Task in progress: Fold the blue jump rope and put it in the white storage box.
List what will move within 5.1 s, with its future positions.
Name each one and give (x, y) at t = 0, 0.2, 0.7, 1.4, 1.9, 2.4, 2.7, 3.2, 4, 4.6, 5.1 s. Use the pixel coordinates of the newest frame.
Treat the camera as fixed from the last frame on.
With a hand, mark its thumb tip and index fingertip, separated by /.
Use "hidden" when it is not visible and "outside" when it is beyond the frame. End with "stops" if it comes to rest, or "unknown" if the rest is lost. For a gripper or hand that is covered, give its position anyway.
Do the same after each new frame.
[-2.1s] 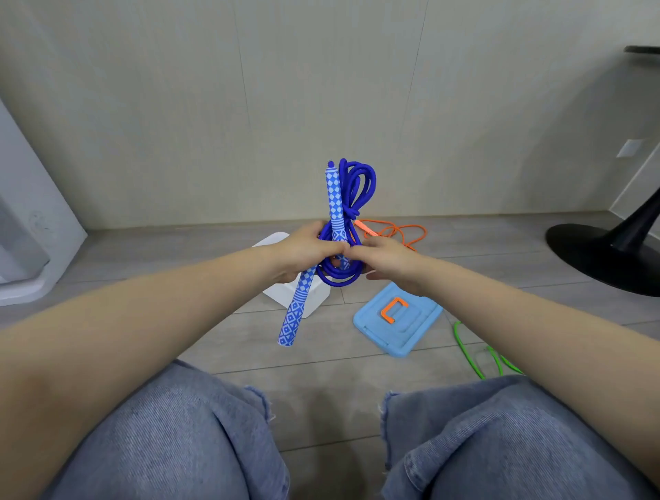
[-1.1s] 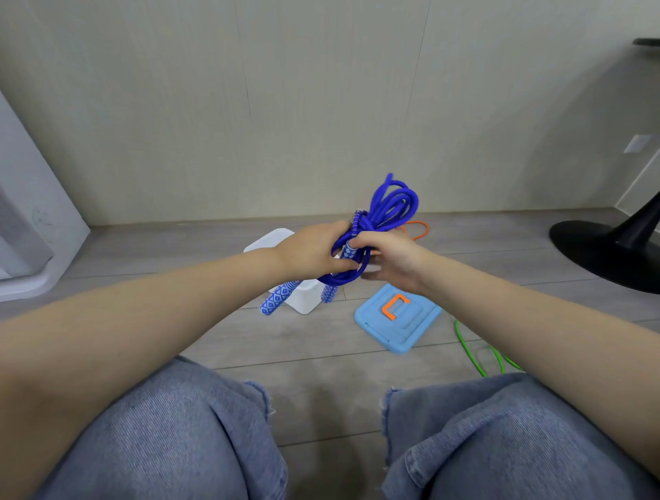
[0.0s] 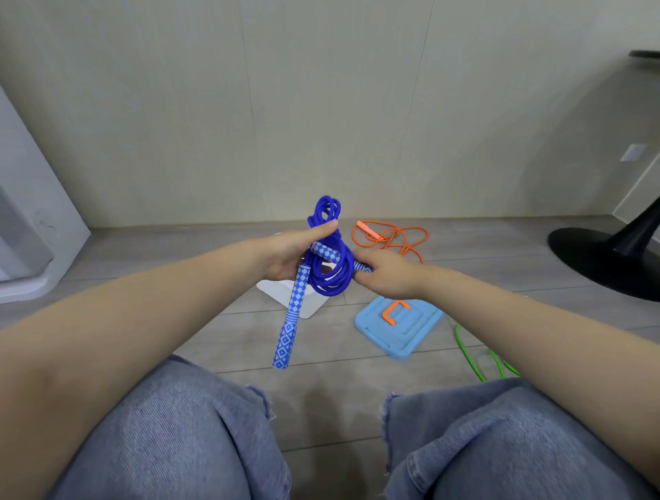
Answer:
blue jump rope: (328, 245) (312, 251) (287, 218) (284, 236) (285, 238) (306, 231) (304, 240) (331, 218) (325, 276) (307, 288) (316, 294)
white storage box: (289, 289) (289, 289) (289, 289) (289, 289) (289, 289) (289, 289) (289, 289) (296, 243) (302, 304) stops
left hand: (343, 226)/(342, 248) (333, 232)/(324, 243) (277, 202)/(279, 199) (269, 226)/(274, 229) (274, 224)/(276, 226) (303, 222)/(306, 224) (300, 227)/(306, 236) (284, 293)/(290, 276) (322, 286)/(319, 281) (297, 291)/(297, 285) (307, 294)/(306, 287)
right hand: (353, 271)/(346, 273) (351, 272)/(337, 265) (357, 255)/(371, 263) (386, 261)/(393, 273) (386, 279)/(386, 263) (314, 253)/(324, 244) (314, 253)/(316, 250) (332, 228)/(332, 230) (328, 284)/(327, 284) (320, 284)/(325, 277) (326, 289)/(329, 289)

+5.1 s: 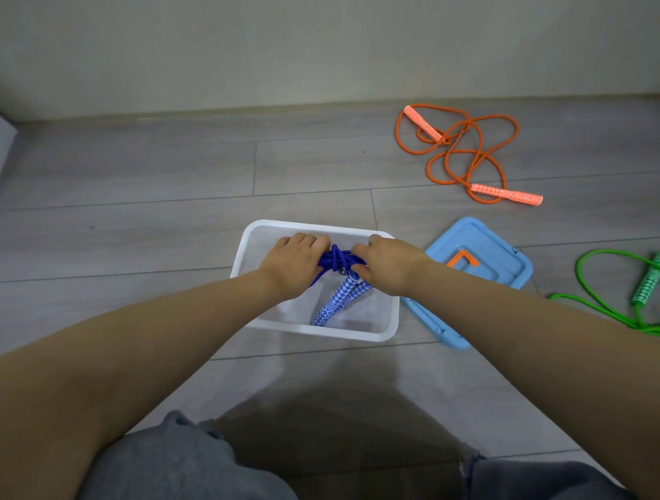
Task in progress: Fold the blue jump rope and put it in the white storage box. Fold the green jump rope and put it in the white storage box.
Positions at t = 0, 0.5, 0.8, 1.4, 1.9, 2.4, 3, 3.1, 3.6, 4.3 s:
blue jump rope: (338, 261) (329, 298) (332, 294) (332, 286) stops
green jump rope: (621, 304) (621, 304) (621, 304) (621, 304) outside outside hidden hidden hidden hidden
left hand: (324, 262)/(322, 249) (309, 316)/(319, 292) (314, 292)/(320, 289) (383, 270)/(400, 242) (422, 271)/(426, 254) (449, 280)/(448, 267) (474, 314)/(502, 335) (452, 306)/(469, 323) (406, 457)/(448, 448) (185, 302)/(130, 299)
right hand: (355, 262)/(360, 255) (358, 316)/(356, 313) (360, 287)/(351, 283) (504, 269)/(502, 257) (563, 355)/(571, 345) (523, 281)/(523, 282) (520, 220)/(522, 223) (570, 221)/(567, 229) outside outside

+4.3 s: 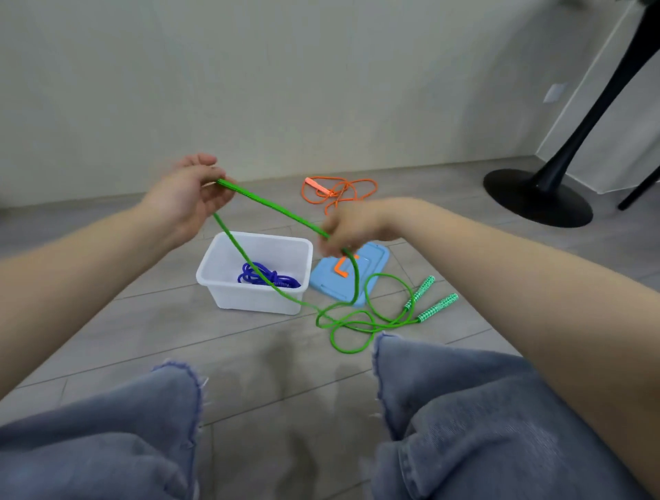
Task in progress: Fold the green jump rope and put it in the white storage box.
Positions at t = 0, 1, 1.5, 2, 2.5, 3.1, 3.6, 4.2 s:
green jump rope: (345, 294) (297, 270) (291, 268) (294, 301) (314, 291) (294, 299) (304, 295) (301, 289)
left hand: (217, 174)/(211, 163) (272, 240)/(279, 232) (232, 203)/(242, 198) (252, 188)/(264, 206) (253, 61)/(273, 93) (226, 217)/(258, 217) (298, 174)/(304, 178) (268, 176)/(280, 167)
right hand: (324, 256)/(330, 258) (278, 124)/(268, 124) (293, 156)/(291, 141) (302, 157)/(296, 147) (314, 249)/(319, 249) (308, 145)/(300, 127) (321, 189)/(286, 168) (321, 248)/(309, 236)

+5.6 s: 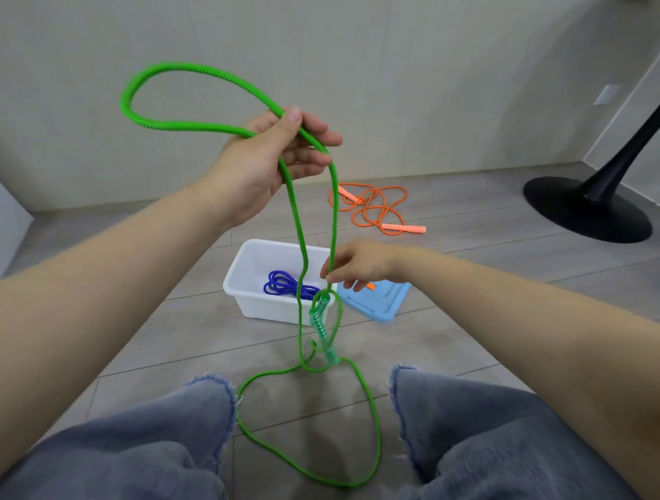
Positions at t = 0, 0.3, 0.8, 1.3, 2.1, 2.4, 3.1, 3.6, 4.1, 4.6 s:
green jump rope: (315, 289) (300, 279) (280, 331) (324, 327) (314, 325) (311, 321) (297, 314) (298, 302) (308, 264) (303, 277)
left hand: (296, 113)/(320, 133) (276, 125)/(298, 140) (276, 241)/(268, 274) (339, 228)/(344, 217) (314, 202)/(311, 181) (318, 202)/(326, 199) (295, 183)/(301, 205) (276, 152)/(284, 166) (261, 174)/(275, 175) (296, 201)/(304, 213)
right hand: (328, 277)/(324, 275) (332, 217)/(331, 228) (369, 165)/(365, 172) (327, 160)/(327, 170) (315, 172)/(330, 184) (300, 166)/(314, 182) (327, 303)/(317, 273) (323, 306)/(295, 281) (386, 302)/(390, 309) (333, 190)/(327, 209)

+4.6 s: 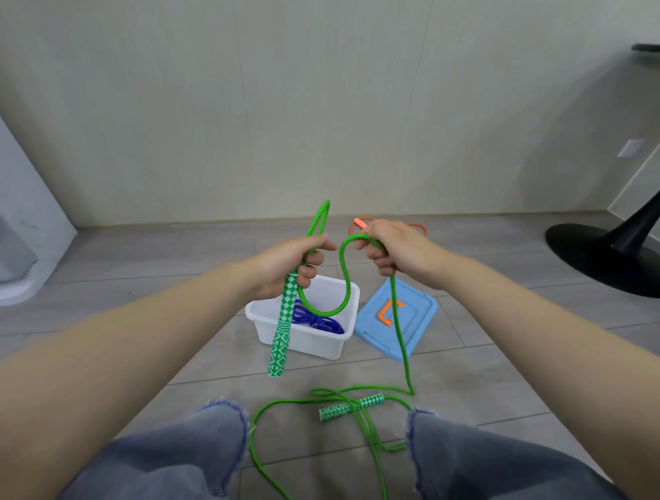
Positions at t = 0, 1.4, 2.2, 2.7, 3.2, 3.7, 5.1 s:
green jump rope: (330, 311) (300, 275) (290, 252) (306, 275) (323, 266) (303, 252) (307, 248)
left hand: (328, 239)/(334, 250) (319, 222)/(318, 241) (286, 209)/(297, 212) (341, 233)/(321, 239) (361, 237)/(353, 255) (320, 218)/(321, 235) (303, 191)/(308, 219)
right hand: (365, 231)/(358, 249) (336, 263)/(326, 278) (401, 301)/(406, 320) (376, 222)/(376, 244) (353, 222)/(353, 245) (384, 268)/(377, 282) (368, 321)/(348, 319)

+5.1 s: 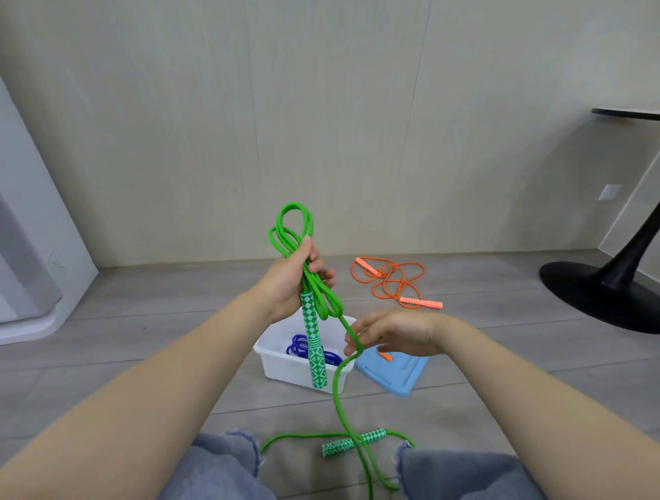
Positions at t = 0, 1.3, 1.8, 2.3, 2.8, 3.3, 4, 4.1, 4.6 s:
green jump rope: (311, 283) (327, 295) (327, 287) (322, 286) (329, 292) (329, 294) (310, 292) (311, 295) (326, 310)
left hand: (308, 237)/(312, 260) (347, 279)/(351, 288) (341, 257)/(351, 267) (340, 267)/(350, 274) (354, 267)/(367, 284) (361, 279)/(353, 298) (337, 277)/(338, 293) (340, 283)/(335, 303) (355, 315)/(366, 310)
right hand: (363, 347)/(346, 346) (362, 271)/(353, 261) (349, 328)/(332, 329) (371, 282)/(363, 291) (363, 299)/(362, 299) (374, 302)/(375, 307) (395, 271)/(392, 273) (393, 271)/(391, 273) (375, 267)/(368, 271)

